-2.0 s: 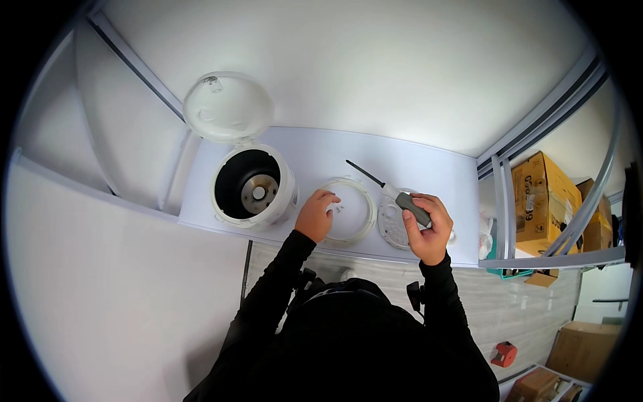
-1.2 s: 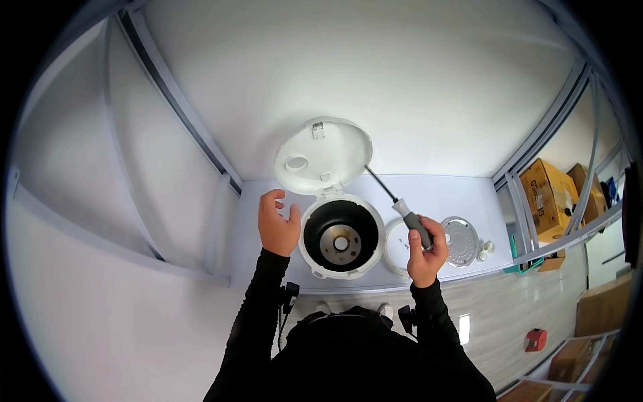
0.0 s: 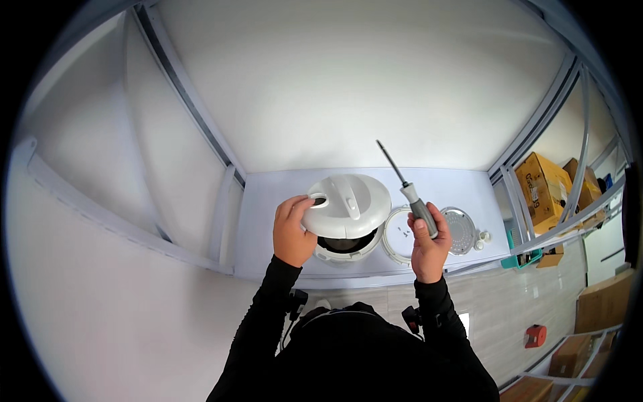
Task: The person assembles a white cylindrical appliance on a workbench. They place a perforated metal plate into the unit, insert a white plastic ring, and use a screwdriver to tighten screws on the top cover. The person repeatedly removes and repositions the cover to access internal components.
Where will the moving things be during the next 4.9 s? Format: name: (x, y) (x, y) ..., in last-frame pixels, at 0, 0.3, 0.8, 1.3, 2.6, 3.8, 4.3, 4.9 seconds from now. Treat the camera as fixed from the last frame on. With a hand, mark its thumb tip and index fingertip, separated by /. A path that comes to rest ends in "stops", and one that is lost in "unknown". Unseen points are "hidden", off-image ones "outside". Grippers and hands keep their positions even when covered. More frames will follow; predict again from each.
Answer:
grey-handled screwdriver: (413, 198) (383, 211) (376, 221) (390, 219) (391, 212) (381, 212) (364, 212) (363, 226)
white cooker lid: (347, 205) (345, 213) (346, 217) stops
curved white lid handle: (347, 197) (347, 197) (347, 197) (347, 197) (339, 204) (288, 214) (283, 234) (293, 230)
left hand: (308, 219)/(311, 201) (315, 242)/(312, 212) (328, 256)/(312, 218) (352, 241)/(331, 228) (344, 220)/(331, 217) (298, 236)/(286, 228) (288, 248)/(278, 241) (306, 249)/(291, 238)
right hand: (418, 221)/(427, 205) (393, 227)/(396, 212) (391, 234)/(389, 220) (404, 234)/(401, 220) (403, 229)/(403, 211) (392, 231)/(395, 213) (374, 233)/(380, 215) (367, 249)/(378, 232)

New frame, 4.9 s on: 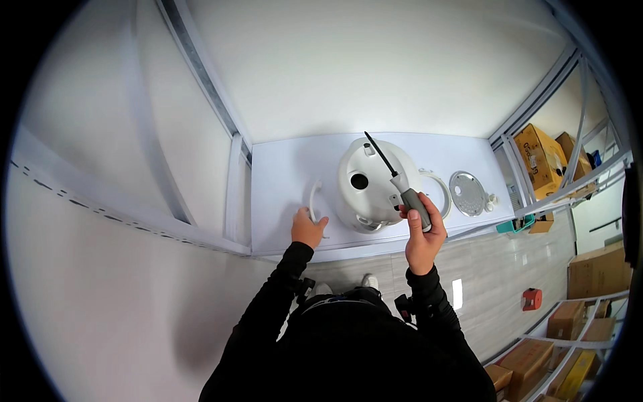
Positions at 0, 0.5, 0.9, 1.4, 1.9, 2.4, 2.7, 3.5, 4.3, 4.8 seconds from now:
grey-handled screwdriver: (404, 188) (416, 188) (422, 178) (407, 151) (394, 149) (401, 174) (391, 159) (396, 174) (420, 204) (408, 262)
white rice cooker body: (372, 209) (372, 209) (372, 209) (370, 204) (377, 205) (379, 205) (378, 207) (379, 204) (356, 199) (356, 199)
left hand: (325, 219)/(305, 209) (328, 215)/(311, 202) (322, 176)/(316, 164) (334, 191)/(324, 179) (366, 212)/(314, 185) (367, 217)/(326, 192) (365, 222)/(332, 204) (379, 224)/(352, 218) (398, 239)/(395, 235) (397, 245)/(397, 237)
right hand: (412, 211)/(418, 193) (425, 210)/(434, 193) (434, 199)/(430, 186) (425, 165)/(416, 155) (415, 155)/(405, 145) (426, 175)/(410, 169) (413, 163)/(399, 156) (419, 176)/(405, 169) (434, 214)/(428, 203) (412, 284)/(422, 262)

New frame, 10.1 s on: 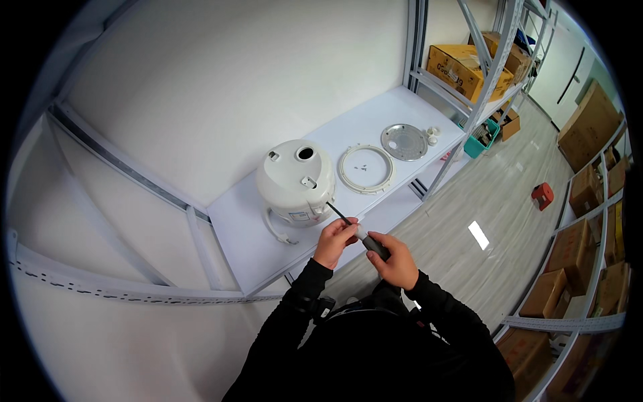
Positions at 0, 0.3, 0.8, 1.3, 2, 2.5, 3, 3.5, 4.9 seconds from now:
left hand: (353, 225)/(356, 223) (352, 226)/(356, 222) (352, 226)/(354, 221) (327, 206)/(337, 208) stops

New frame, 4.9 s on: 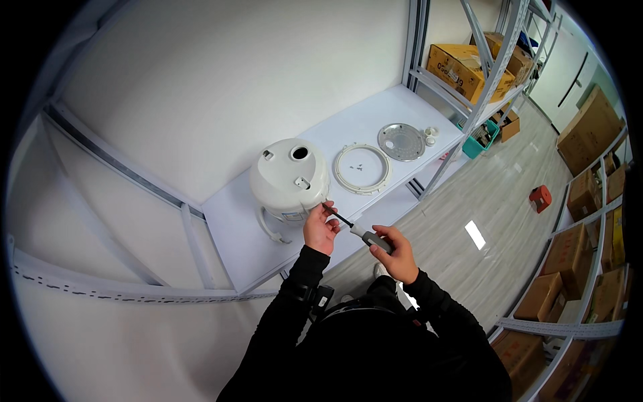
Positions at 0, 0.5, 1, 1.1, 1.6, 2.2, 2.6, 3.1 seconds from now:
grey-handled screwdriver: (362, 233) (366, 237) (363, 238) (352, 239) (335, 246) (353, 239) (354, 226) (366, 187)
small metal screw: (323, 205) (326, 208) (309, 219) (296, 225) hidden hidden hidden hidden
left hand: (318, 204)/(329, 204) (321, 207)/(331, 204) (304, 220)/(310, 217) (290, 224)/(297, 221) (283, 250)/(281, 249) (283, 247)/(282, 246) (281, 247)/(279, 247) (291, 234)/(284, 230)
right hand: (372, 247)/(373, 230) (375, 248)/(374, 236) (374, 248)/(369, 235) (365, 249)/(359, 235) (347, 254)/(341, 241) (364, 250)/(359, 235) (364, 240)/(361, 219) (364, 215)/(357, 201)

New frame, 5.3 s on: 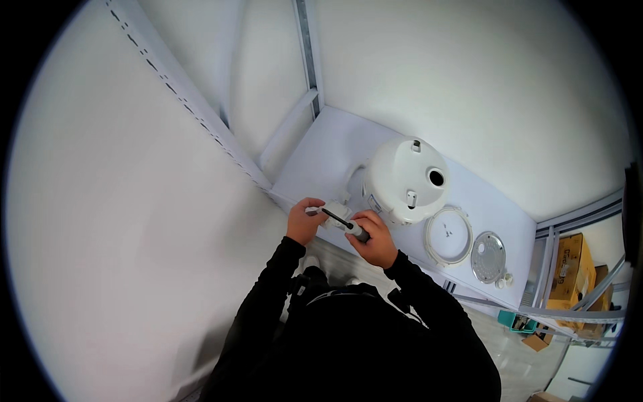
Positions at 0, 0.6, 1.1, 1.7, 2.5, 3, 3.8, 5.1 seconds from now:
grey-handled screwdriver: (356, 230) (363, 218) (364, 217) (455, 199) (466, 213) (467, 235) (463, 246) (439, 267)
white cooker lid: (409, 179) (409, 179) (409, 179) (409, 176) (419, 172) (409, 215) (405, 232) (386, 231)
small white hinge cover: (336, 214) (335, 200) (333, 197) (333, 197) (333, 197) hidden hidden hidden
left hand: (327, 214)/(323, 206) (328, 200)/(325, 195) (332, 184)/(328, 179) (384, 184)/(366, 159) (397, 196)/(364, 151) (388, 229)/(364, 180) (384, 233)/(369, 190) (334, 230)/(338, 197)
right hand: (349, 237)/(353, 224) (354, 225)/(363, 216) (353, 224)/(362, 213) (440, 201)/(446, 199) (441, 211)/(455, 199) (435, 239)/(458, 224) (437, 250)/(448, 229) (427, 257)/(432, 256)

